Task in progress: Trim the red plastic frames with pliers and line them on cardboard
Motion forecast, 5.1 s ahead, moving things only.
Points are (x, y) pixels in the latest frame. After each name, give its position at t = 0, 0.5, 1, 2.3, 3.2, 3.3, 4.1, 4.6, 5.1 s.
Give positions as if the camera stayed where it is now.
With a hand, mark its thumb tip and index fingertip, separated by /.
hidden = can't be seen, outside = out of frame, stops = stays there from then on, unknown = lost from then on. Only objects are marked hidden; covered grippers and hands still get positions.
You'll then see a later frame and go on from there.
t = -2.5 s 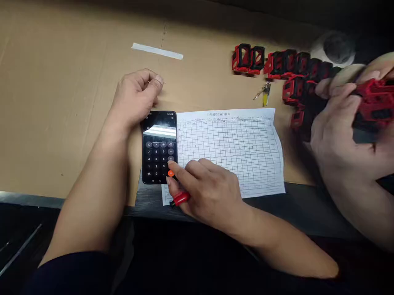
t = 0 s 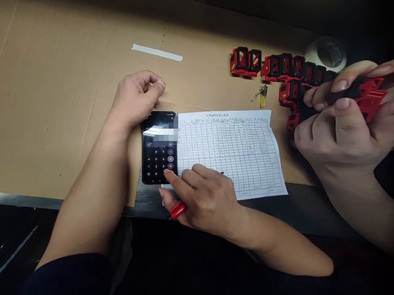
red and black pen: (179, 210) (170, 205) (166, 199) (181, 190) (174, 198) (179, 201) (178, 189) (163, 198) (182, 203)
right hand: (164, 187)/(168, 171) (166, 189)/(159, 169) (168, 186)/(156, 164) (180, 171)/(172, 158) (172, 179)/(167, 167) (174, 178)/(171, 169) (176, 171)/(172, 159) (162, 187)/(152, 168) (182, 176)/(178, 172)

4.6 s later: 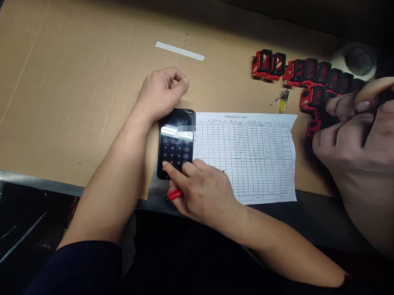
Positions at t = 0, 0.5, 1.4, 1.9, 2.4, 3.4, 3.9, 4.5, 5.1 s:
black smartphone: (176, 144) (176, 144) (176, 144) (176, 144) (176, 144) (176, 144) (176, 144) (176, 144) (171, 151)
red and black pen: (175, 194) (199, 200) (337, 236) (257, 162) (234, 173) (232, 170) (235, 170) (257, 171) (247, 151)
left hand: (188, 82)/(185, 89) (187, 81)/(183, 88) (182, 94)/(183, 95) (192, 124)/(191, 113) (202, 137)/(196, 115) (202, 138)/(197, 116) (202, 138)/(197, 116) (197, 110)/(188, 102) (182, 135)/(152, 117)
right hand: (174, 184)/(166, 164) (198, 174)/(192, 170) (293, 205)/(248, 165) (217, 154)/(226, 154) outside/(376, 94) (393, 107)/(385, 93) outside/(372, 96) (247, 143)/(249, 129) (247, 150)/(235, 149)

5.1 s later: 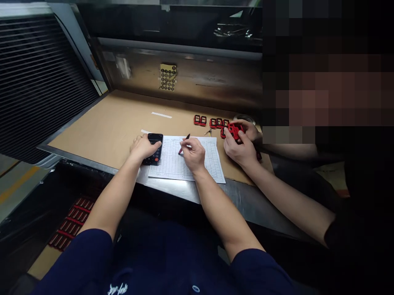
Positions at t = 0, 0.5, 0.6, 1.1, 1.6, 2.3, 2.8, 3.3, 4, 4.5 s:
black smartphone: (154, 150) (154, 148) (153, 149) (117, 198) (117, 223) (117, 244) hidden hidden hidden hidden
red and black pen: (184, 144) (182, 148) (184, 150) (196, 147) (193, 148) (187, 147) (180, 147) (181, 152) (214, 166) (214, 172)
printed paper form: (186, 159) (186, 159) (186, 159) (196, 160) (197, 162) (196, 164) (195, 163) (189, 164) (184, 163) (184, 164)
left hand: (159, 142)/(147, 137) (162, 147)/(145, 137) (161, 147)/(145, 137) (122, 202)/(123, 191) unknown
right hand: (183, 143)/(180, 144) (186, 144)/(183, 145) (191, 142)/(186, 142) (170, 152)/(178, 144) (175, 153)/(170, 149) (174, 153)/(168, 151) (165, 161)/(162, 155) (179, 156)/(180, 149) (216, 171)/(217, 165) (212, 179)/(212, 169)

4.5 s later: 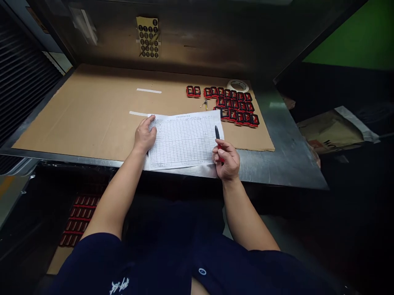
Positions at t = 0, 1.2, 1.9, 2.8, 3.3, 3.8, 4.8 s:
red and black pen: (219, 143) (218, 143) (211, 150) (210, 148) (198, 130) (211, 133) (233, 137)
left hand: (153, 127)/(156, 116) (155, 127)/(157, 117) (158, 128)/(158, 118) (159, 128)/(158, 118) (157, 131)/(157, 117) (155, 127)/(153, 116) (151, 120)/(152, 125)
right hand: (219, 150)/(216, 141) (213, 153)/(212, 154) (205, 156)/(207, 160) (201, 156)/(203, 154) (202, 143)/(196, 133) unknown

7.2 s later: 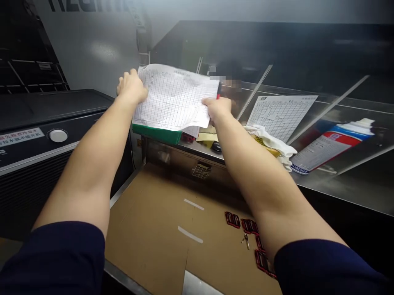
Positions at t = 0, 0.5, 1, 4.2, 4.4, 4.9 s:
red and black pen: (219, 92) (192, 89) (164, 85) hidden hidden hidden
printed paper form: (174, 98) (173, 107) (172, 115) hidden hidden hidden

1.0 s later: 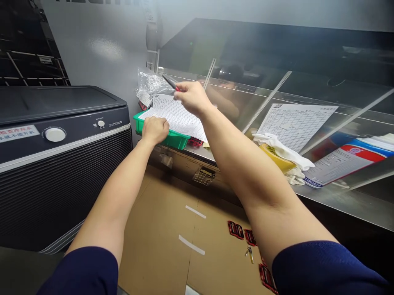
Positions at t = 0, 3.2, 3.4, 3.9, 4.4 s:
left hand: (166, 122)/(165, 128) outside outside outside outside
right hand: (176, 92)/(172, 91) outside outside outside outside

